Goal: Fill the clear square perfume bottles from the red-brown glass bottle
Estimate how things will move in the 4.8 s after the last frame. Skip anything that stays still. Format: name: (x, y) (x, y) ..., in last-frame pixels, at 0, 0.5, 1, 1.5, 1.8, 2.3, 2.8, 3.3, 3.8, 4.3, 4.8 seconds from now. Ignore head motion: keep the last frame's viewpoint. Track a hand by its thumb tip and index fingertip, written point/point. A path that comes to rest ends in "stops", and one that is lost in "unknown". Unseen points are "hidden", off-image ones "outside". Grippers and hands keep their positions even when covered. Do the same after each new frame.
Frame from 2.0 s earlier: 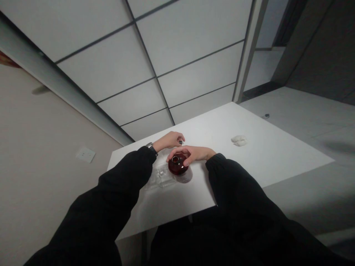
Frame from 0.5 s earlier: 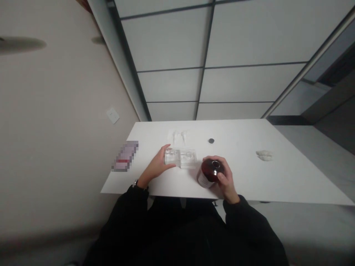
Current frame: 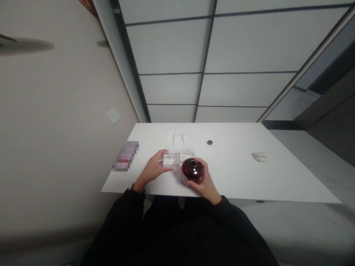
left hand: (173, 169)/(169, 153) (171, 171)/(168, 143) (173, 170)/(174, 142) (173, 170)/(176, 142) (173, 168)/(178, 143) (174, 168)/(180, 144) (174, 167)/(181, 143) (173, 166)/(181, 144) (174, 166)/(182, 145) stops
right hand: (185, 181)/(192, 160) (182, 179)/(191, 153) (181, 179)/(194, 151) (182, 180)/(193, 152) stops

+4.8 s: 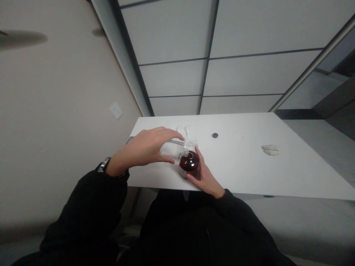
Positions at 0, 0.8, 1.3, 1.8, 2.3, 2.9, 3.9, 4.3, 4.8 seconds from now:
clear square perfume bottle: (173, 150) (173, 150) (174, 150) (175, 150) (175, 150) (176, 150) (180, 150) (182, 150) (184, 150)
left hand: (175, 159)/(182, 140) (176, 158)/(182, 140) (176, 158)/(183, 140) (176, 158)/(184, 140) (178, 159)/(185, 141) (178, 158)/(187, 144) (179, 157)/(191, 146) (181, 157)/(193, 147) (183, 158)/(195, 149)

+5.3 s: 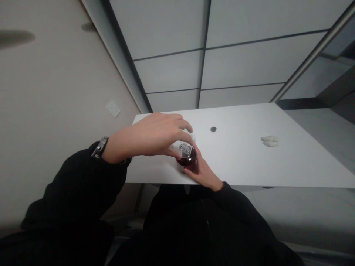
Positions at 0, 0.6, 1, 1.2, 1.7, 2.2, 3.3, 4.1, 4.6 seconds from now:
clear square perfume bottle: (181, 146) (185, 148) (184, 147) (173, 145) (164, 154) (159, 152) (172, 142) (178, 142) (182, 141)
left hand: (181, 154)/(192, 147) (184, 155)/(192, 150) (183, 154)/(191, 148) (178, 155)/(186, 145) (161, 160)/(159, 139) (157, 160)/(154, 141) (177, 155)/(174, 123) (182, 153)/(187, 122) (185, 151)/(190, 123)

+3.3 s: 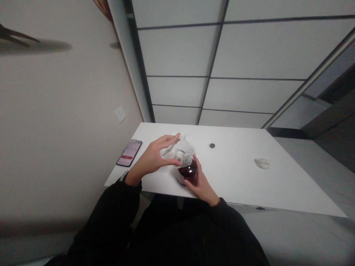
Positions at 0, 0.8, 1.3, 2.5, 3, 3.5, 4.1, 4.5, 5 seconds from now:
clear square perfume bottle: (178, 151) (184, 152) (188, 152) (191, 151) (191, 151) (186, 151) (171, 150) (174, 152) (181, 150)
left hand: (182, 164)/(182, 135) (187, 163)/(194, 136) (190, 162)/(197, 137) (193, 162)/(201, 138) (191, 161)/(202, 139) (190, 163)/(196, 136) (161, 147)/(171, 140) (174, 157)/(173, 137) (186, 163)/(186, 132)

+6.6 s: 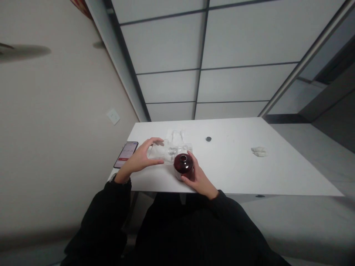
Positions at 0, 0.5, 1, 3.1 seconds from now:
red-brown glass bottle: (184, 166) (183, 167) (184, 168) (188, 171)
clear square perfume bottle: (185, 149) (185, 149) (185, 149) (193, 148)
left hand: (166, 160)/(163, 142) (165, 159)/(163, 147) (184, 178)/(175, 160) (189, 182)/(184, 160)
right hand: (180, 177)/(186, 151) (185, 178)/(194, 153) (186, 161)/(189, 140) (201, 165)/(197, 144)

